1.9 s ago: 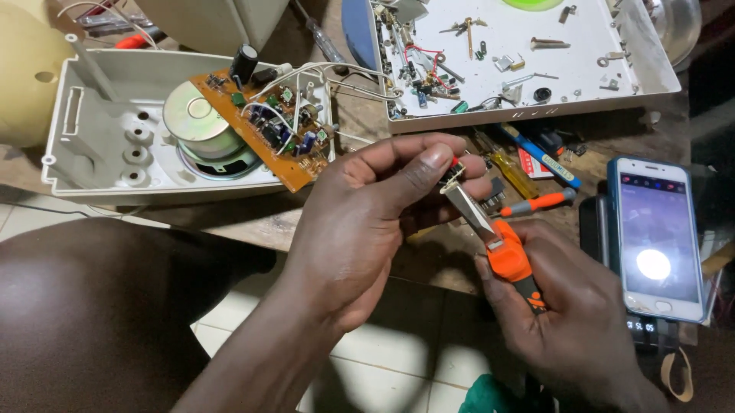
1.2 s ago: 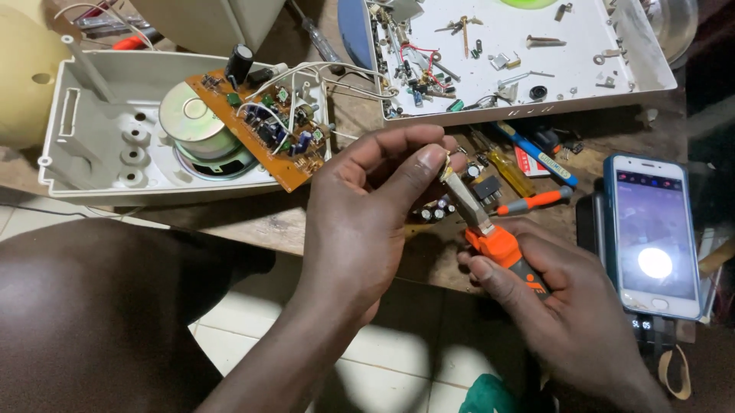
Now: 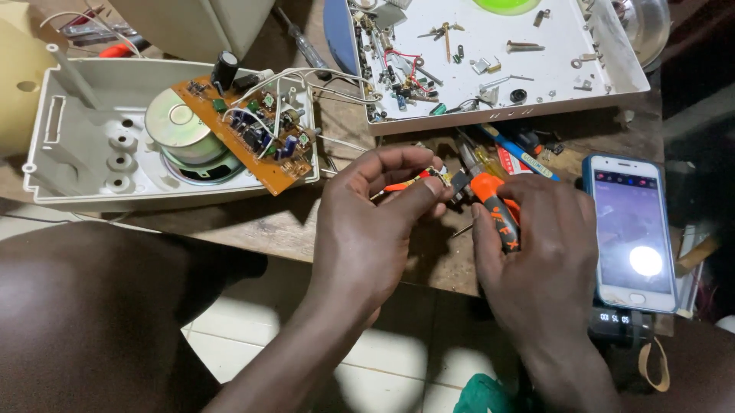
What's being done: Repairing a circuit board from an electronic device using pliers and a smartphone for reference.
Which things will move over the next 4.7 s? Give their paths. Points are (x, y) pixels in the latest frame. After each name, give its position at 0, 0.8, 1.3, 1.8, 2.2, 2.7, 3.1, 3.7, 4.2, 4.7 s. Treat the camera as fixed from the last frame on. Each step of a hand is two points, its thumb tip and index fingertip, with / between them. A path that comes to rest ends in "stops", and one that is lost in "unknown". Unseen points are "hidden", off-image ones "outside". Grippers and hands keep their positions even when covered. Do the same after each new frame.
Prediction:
tiny green circuit board with red part: (438, 176) (473, 198) (476, 206) (481, 199) (481, 202) (483, 209) (492, 204) (491, 221) stops
left hand: (440, 180)/(434, 163) (465, 202)/(474, 188) (458, 214)/(490, 198) (473, 209)/(490, 174) (464, 210)/(489, 186) (477, 216)/(492, 197) (479, 215)/(500, 192) (495, 226)/(507, 213) (502, 230)/(501, 209) (493, 229)/(507, 207)
right hand: (481, 205)/(502, 191) (489, 202)/(488, 200) (495, 208)/(496, 203) (500, 206)/(498, 201) (500, 208)/(496, 189) (498, 212)/(496, 207) (519, 206)/(518, 194) (510, 215)/(510, 206) (511, 217)/(508, 209) (515, 213)/(506, 212)

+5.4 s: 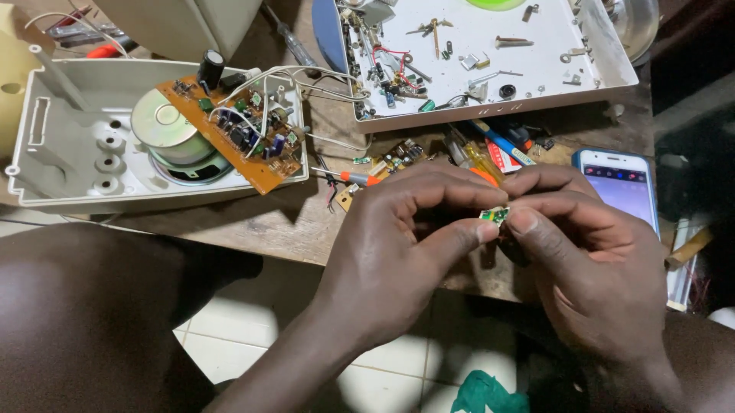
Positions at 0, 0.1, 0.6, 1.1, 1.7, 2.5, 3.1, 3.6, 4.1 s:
tiny green circuit board with red part: (494, 215) (492, 215) (489, 208) (482, 204) (473, 194) (464, 190) (425, 153) (411, 145) (411, 146)
left hand: (491, 225)/(503, 204) (486, 224)/(501, 205) (487, 218)/(497, 199) (488, 213)/(491, 192) (473, 203)/(480, 185) (463, 200)/(469, 182) (417, 155)/(433, 139) (391, 130)/(420, 129) (390, 125)/(419, 124)
right hand: (515, 216)/(506, 211) (515, 216)/(504, 213) (513, 206)/(500, 213) (504, 204)/(500, 204) (508, 203)/(507, 200) (505, 202)/(508, 207) (520, 79)/(523, 75) (539, 253)/(526, 273) (551, 205)/(546, 227)

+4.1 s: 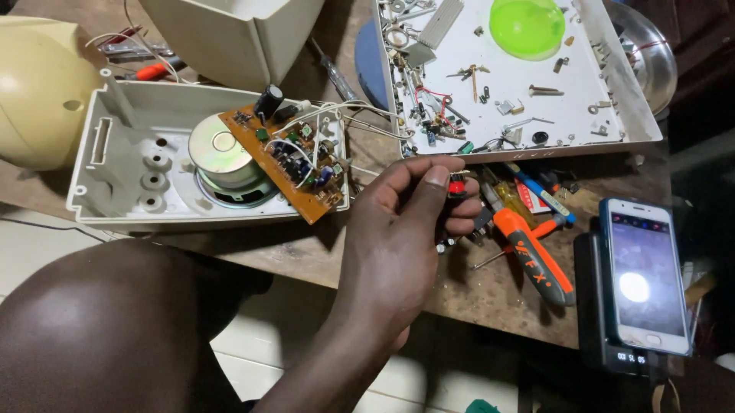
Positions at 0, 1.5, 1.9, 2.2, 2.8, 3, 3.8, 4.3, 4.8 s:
orange-handled pliers: (512, 227) (491, 253) (503, 250) (499, 254) (500, 252) (505, 260) (514, 278) (504, 259) (502, 261)
tiny green circuit board with red part: (456, 184) (441, 144) (461, 153) (462, 154) (471, 155) (473, 167) (463, 205) (468, 172) (455, 170)
left hand: (440, 164)/(463, 164) (431, 153)/(441, 122) (452, 162)/(460, 130) (454, 166)/(458, 128) (455, 169)/(472, 136) (452, 179)/(477, 149) (434, 202)/(489, 192) (465, 181)/(469, 151) (461, 176)/(453, 156)
right hand: (594, 253)/(586, 272) (533, 279)/(493, 302) (532, 279)/(504, 315) (526, 284)/(501, 319) (527, 277)/(469, 271) (532, 271)/(476, 283) (542, 289)/(497, 312) (527, 282)/(474, 281) (505, 273)/(480, 312)

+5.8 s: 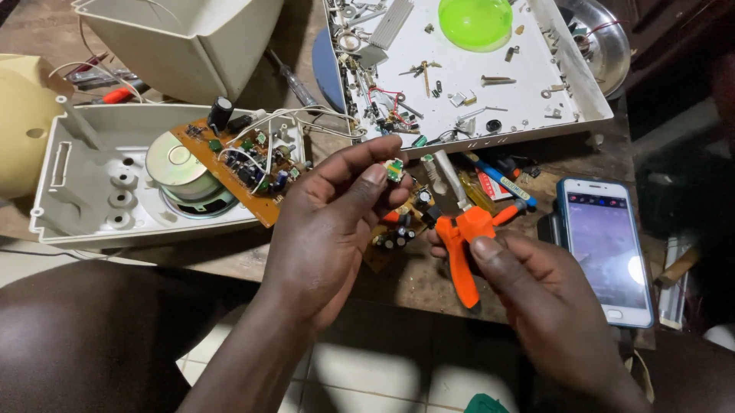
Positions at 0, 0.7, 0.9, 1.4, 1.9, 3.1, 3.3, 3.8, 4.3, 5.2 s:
orange-handled pliers: (464, 229) (461, 233) (463, 232) (458, 239) (447, 247) (450, 250) (447, 248) (444, 253) (456, 235) (454, 211)
tiny green circuit board with red part: (394, 170) (394, 173) (394, 173) (394, 175) (399, 169) (393, 170) (392, 170) (381, 175) (364, 164) (394, 168)
left hand: (384, 172)/(394, 146) (387, 195)/(424, 161) (372, 196)/(417, 147) (382, 172)/(401, 146) (386, 183)/(411, 140) (397, 173)/(407, 158) (406, 179)/(404, 152) (372, 152)/(406, 170) (344, 146)/(377, 156) (383, 172)/(387, 153)
right hand: (479, 246)/(438, 237) (466, 251)/(446, 246) (469, 249)/(446, 246) (465, 255)/(448, 272) (471, 261)/(431, 270) (441, 269)/(444, 287) (436, 269)/(451, 289) (432, 273)/(438, 272) (446, 255)/(450, 263) (444, 240)/(467, 223)

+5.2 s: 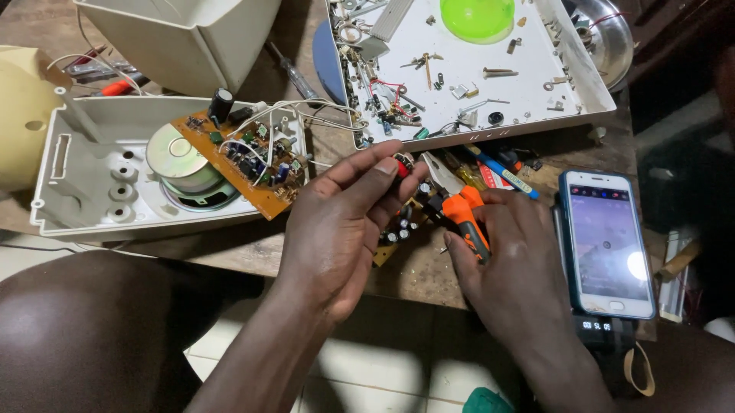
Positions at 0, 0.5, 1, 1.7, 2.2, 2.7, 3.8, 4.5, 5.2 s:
orange-handled pliers: (462, 208) (474, 213) (486, 221) (486, 221) (486, 221) (486, 221) (486, 221) (486, 221) (471, 227)
tiny green circuit board with red part: (403, 164) (459, 201) (465, 221) (453, 217) (453, 220) (457, 223) (463, 232) (442, 214) (443, 219)
left hand: (392, 168)/(395, 149) (455, 206)/(457, 188) (466, 226)/(470, 214) (436, 222)/(460, 198) (445, 227)/(464, 204) (458, 231)/(470, 212) (462, 239)/(475, 219) (434, 222)/(457, 207) (436, 222)/(460, 211)
right hand: (451, 237)/(475, 220) (465, 264)/(475, 220) (635, 242)/(669, 211) (644, 255)/(665, 200) (647, 225)/(682, 175) (646, 239)/(669, 188) (670, 211)/(688, 184) (479, 235)/(493, 231) (461, 250)/(482, 211)

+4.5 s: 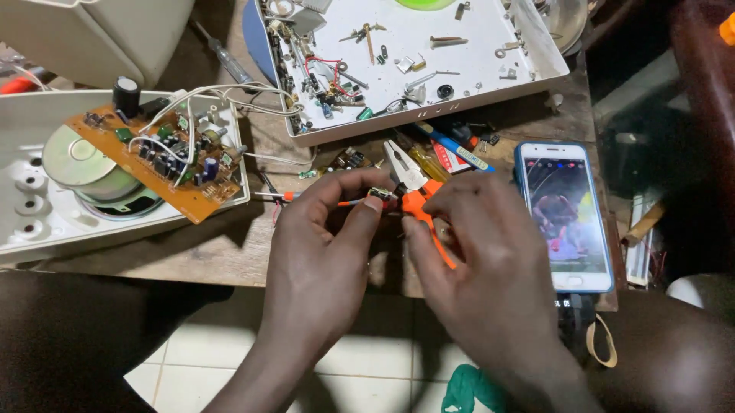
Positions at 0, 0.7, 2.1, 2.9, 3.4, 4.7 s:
orange-handled pliers: (425, 201) (421, 206) (400, 224) (392, 226) stops
tiny green circuit board with red part: (380, 195) (382, 200) hidden (355, 158) (352, 162) (346, 155)
left hand: (372, 204)/(397, 186) (374, 204)/(400, 191) (367, 196)/(386, 171) (355, 174)/(348, 140) (353, 176)/(351, 143) (331, 165)/(338, 136)
right hand: (418, 214)/(432, 209) (412, 231)/(430, 188) (388, 233)/(420, 236) (386, 241)/(370, 276) (384, 249)/(376, 280) (378, 257)/(348, 259)

